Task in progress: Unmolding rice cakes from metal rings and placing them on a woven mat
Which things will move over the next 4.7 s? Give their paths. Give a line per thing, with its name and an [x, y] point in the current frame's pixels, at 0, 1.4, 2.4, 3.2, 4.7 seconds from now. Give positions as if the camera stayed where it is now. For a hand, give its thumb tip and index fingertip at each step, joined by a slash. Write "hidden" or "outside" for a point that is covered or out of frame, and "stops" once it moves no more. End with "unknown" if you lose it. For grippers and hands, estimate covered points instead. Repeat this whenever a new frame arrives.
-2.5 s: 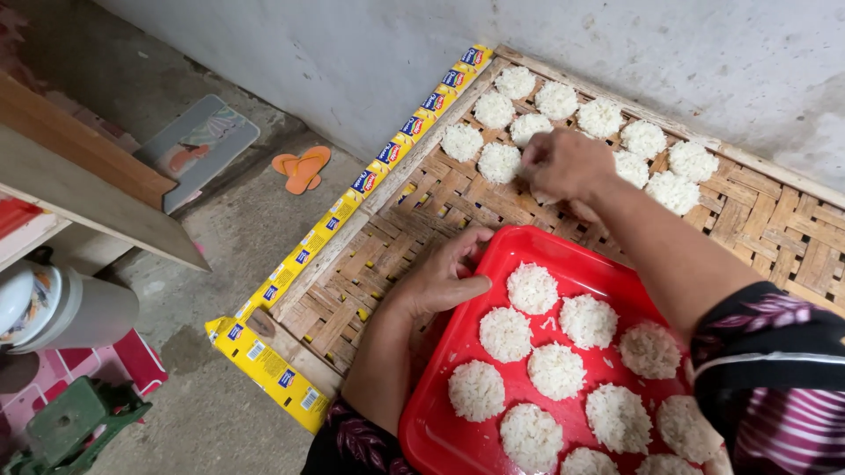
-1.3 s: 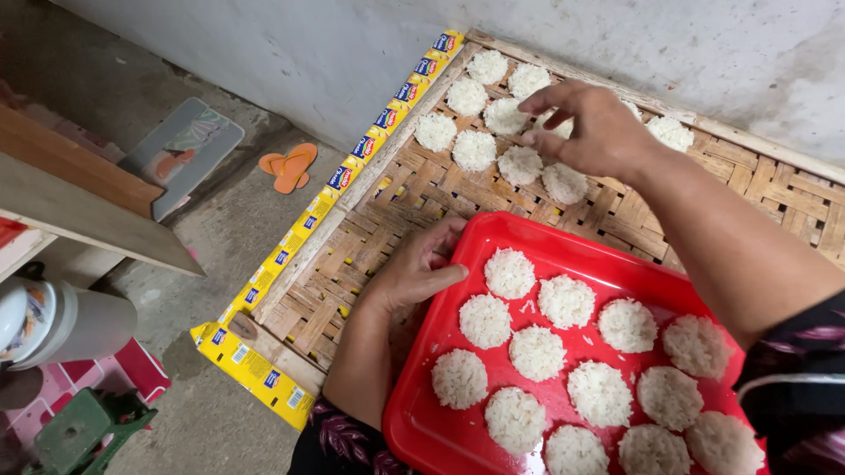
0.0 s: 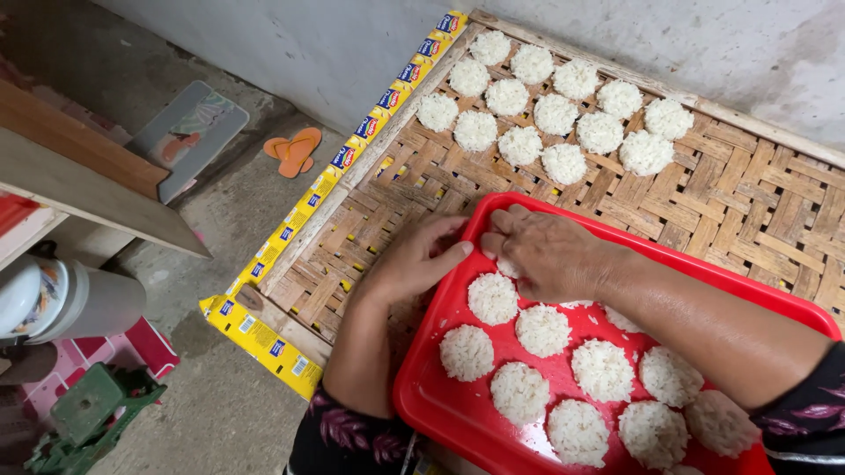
red plastic tray: [607, 346] [599, 344] [542, 317] [538, 318] [601, 345]
round white rice cake: [508, 264] [515, 250] [420, 139] stops
left hand: [468, 249]/[469, 223] [425, 368]/[437, 314] [424, 376]/[438, 319] [425, 379]/[435, 321] [427, 370]/[437, 317]
right hand: [523, 282]/[495, 248] [535, 281]/[504, 258] [446, 144]/[416, 122] [415, 157]/[396, 118] [513, 326]/[470, 286]

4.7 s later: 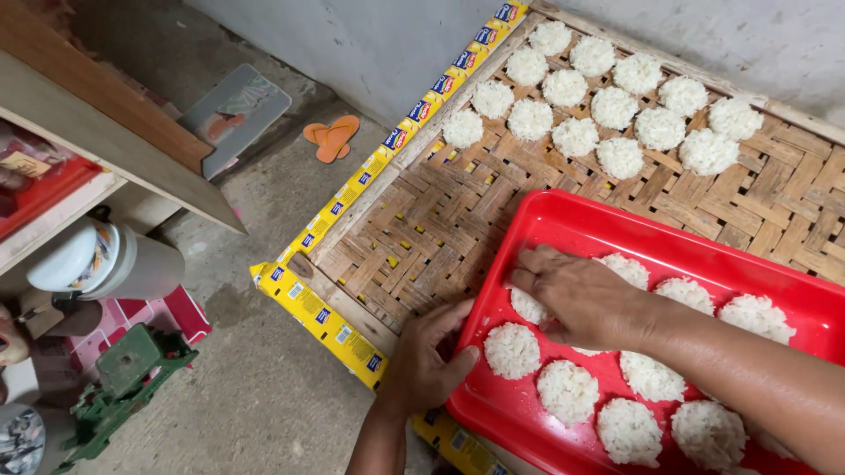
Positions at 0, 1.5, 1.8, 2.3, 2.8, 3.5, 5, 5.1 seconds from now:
red plastic tray: [654, 343] [627, 343] [625, 344] [629, 350] [649, 349] [678, 366] stops
round white rice cake: [529, 303] [495, 145] [495, 154] [493, 153] [502, 149] stops
right hand: [553, 321]/[512, 279] [509, 125]/[496, 126] [531, 144]/[505, 140] [498, 166]/[491, 138] [622, 249]/[561, 262] [635, 309]/[618, 253] [669, 281]/[648, 237] [646, 273]/[635, 246]

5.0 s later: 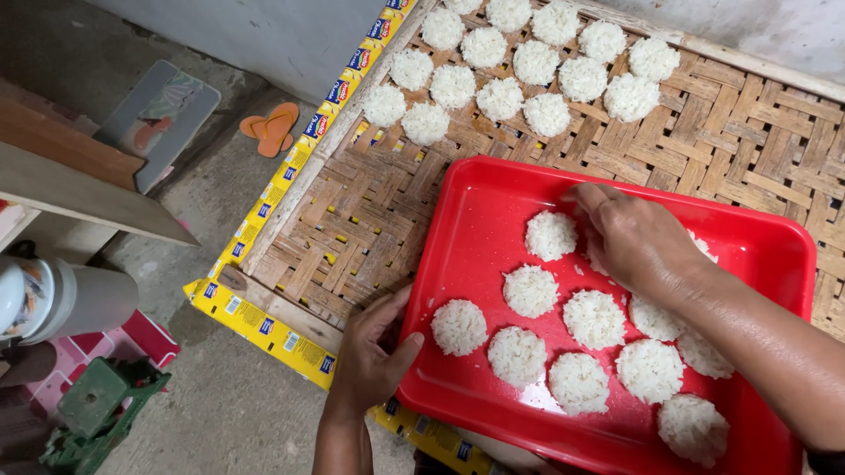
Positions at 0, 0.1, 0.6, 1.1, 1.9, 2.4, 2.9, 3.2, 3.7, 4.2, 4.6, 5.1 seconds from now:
red plastic tray: [605, 317] [604, 318] [604, 317] [601, 317] [577, 311] [531, 316] [524, 317] [520, 320] [523, 318] [574, 318] [583, 324] [596, 325]
round white rice cake: [551, 235] [549, 236] [546, 247] [543, 240] [517, 203] [362, 144] [364, 150] [360, 156] [360, 165] [356, 144] stops
round white rice cake: [458, 326] [458, 326] [458, 326] [458, 326] [458, 326] [458, 326] [458, 326] [458, 326] [458, 326] [458, 326] [442, 335] hidden
left hand: [417, 341]/[422, 284] [416, 340]/[422, 285] [415, 339]/[421, 285] [412, 338]/[418, 284] [407, 344]/[415, 289] [397, 350]/[409, 291] [401, 353]/[409, 295] [399, 353]/[407, 297] [399, 354]/[409, 297] [407, 341]/[406, 278] [411, 341]/[412, 279] [414, 337]/[416, 278]
right hand: [601, 234]/[577, 194] [579, 230]/[566, 205] [557, 266]/[544, 252] [562, 269]/[526, 208] [507, 183]/[488, 180] [362, 127]/[342, 123] [371, 136]/[352, 138] [359, 138]/[345, 144] [367, 187]/[342, 164] [459, 271]/[455, 273] [450, 368]/[435, 316] [448, 334]/[439, 319]

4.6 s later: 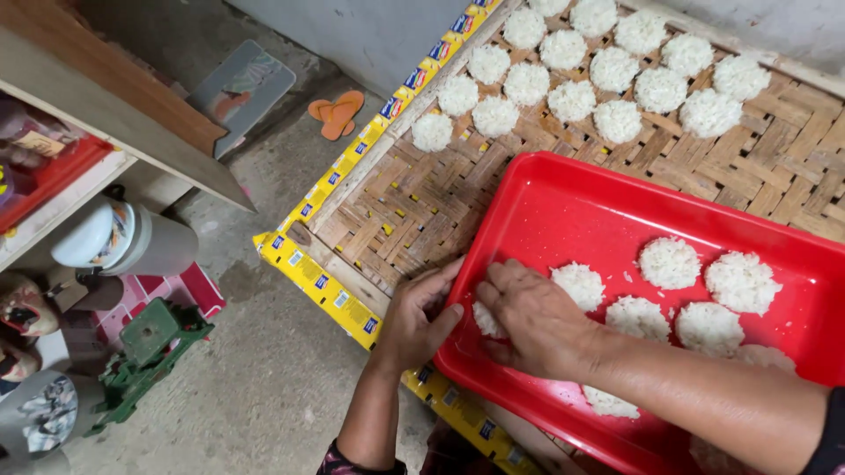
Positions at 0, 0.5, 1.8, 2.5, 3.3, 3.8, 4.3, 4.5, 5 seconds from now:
red plastic tray: [640, 321] [653, 325] [675, 337] [609, 326] [586, 320] [585, 322] [601, 324] [625, 334] [659, 346]
round white rice cake: [488, 318] hidden [535, 317] [405, 163] [390, 163] [390, 169] [392, 162] stops
round white rice cake: [559, 360] [559, 360] [559, 360] [559, 360] [559, 360] [559, 360] [559, 360] [559, 360] [571, 382]
left hand: [463, 314]/[472, 257] [465, 312]/[474, 257] [480, 348]/[492, 279] [468, 356]/[483, 283] [464, 357]/[481, 286] [466, 359]/[483, 288] [472, 356]/[484, 286] [473, 351]/[487, 281] [476, 339]/[488, 273]
right hand: [493, 350]/[484, 298] [495, 316]/[489, 301] [559, 337]/[514, 306] [412, 154]/[403, 149] [414, 162]/[393, 155] [410, 183]/[365, 154] [408, 162]/[384, 158] [478, 210]/[463, 218] [563, 374]/[549, 365]

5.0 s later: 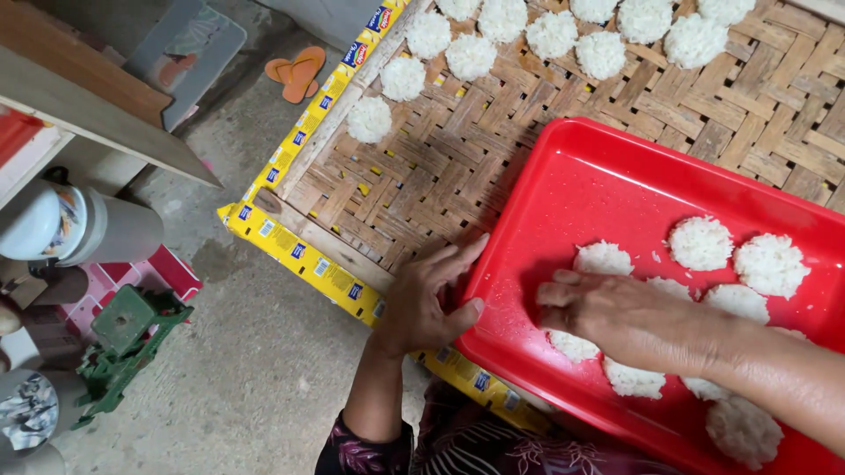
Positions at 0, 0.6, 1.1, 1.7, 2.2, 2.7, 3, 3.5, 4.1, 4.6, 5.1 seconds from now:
red plastic tray: [667, 297] [664, 302] [661, 301] [640, 290] [614, 275] [582, 287] [578, 284] [579, 287] [585, 285] [665, 306] [682, 309]
round white rice cake: [574, 340] [579, 332] [551, 329] [551, 345] [563, 319] [353, 173] [335, 172] [341, 178] [337, 183] [337, 175] [337, 175]
left hand: [475, 306]/[483, 236] [476, 308]/[484, 236] [473, 307]/[481, 237] [470, 316]/[477, 244] [468, 315]/[477, 248] [463, 323]/[474, 253] [463, 326]/[475, 255] [465, 328]/[477, 253] [467, 328]/[478, 254] [472, 314]/[479, 244] [481, 310]/[490, 243]
right hand: [565, 332]/[550, 325] [622, 337]/[588, 295] [589, 363]/[546, 297] [581, 357]/[540, 324] [559, 341]/[531, 325] [354, 152]/[339, 147] [343, 155]/[326, 150] [345, 136]/[325, 156] [350, 200]/[324, 176] [479, 179]/[468, 169] [619, 263]/[585, 253]

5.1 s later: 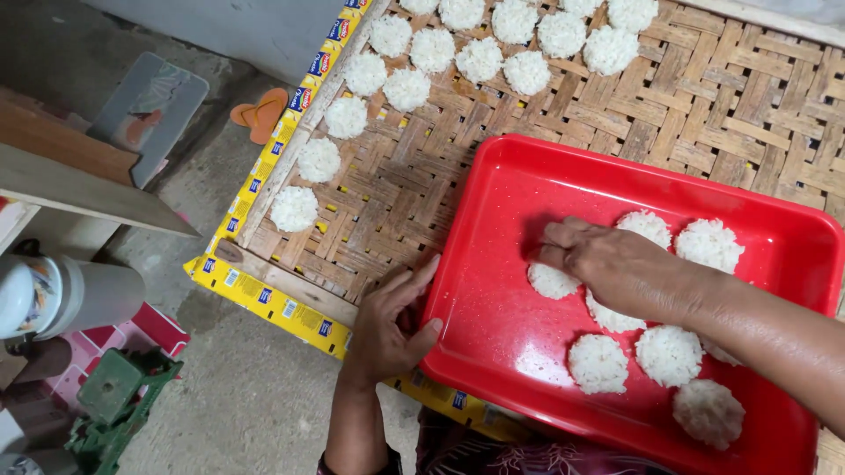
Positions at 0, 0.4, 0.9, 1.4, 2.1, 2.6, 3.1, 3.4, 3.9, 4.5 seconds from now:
red plastic tray: [627, 303] [630, 308] [628, 306] [631, 305] [612, 293] [583, 297] [582, 298] [581, 296] [597, 302] [623, 303]
round white rice cake: [553, 276] [549, 284] [555, 273] [547, 274] [504, 245] [393, 128] [392, 136] [395, 137] [391, 130] [391, 130]
round white rice cake: [643, 231] [643, 231] [643, 231] [643, 231] hidden hidden hidden hidden hidden [630, 242]
left hand: [444, 327]/[446, 260] [438, 329]/[441, 262] [437, 327]/[440, 262] [441, 325]/[445, 260] [435, 332]/[438, 262] [431, 337]/[434, 267] [430, 338]/[433, 267] [433, 339]/[434, 267] [436, 334]/[436, 265] [438, 322]/[439, 259]
right hand: [574, 265]/[542, 259] [569, 304]/[535, 264] [584, 310]/[548, 232] [564, 308]/[560, 260] [525, 278]/[485, 239] [403, 126]/[388, 117] [420, 137]/[395, 123] [428, 153]/[424, 166] [419, 165]/[412, 167] [654, 243]/[601, 225]

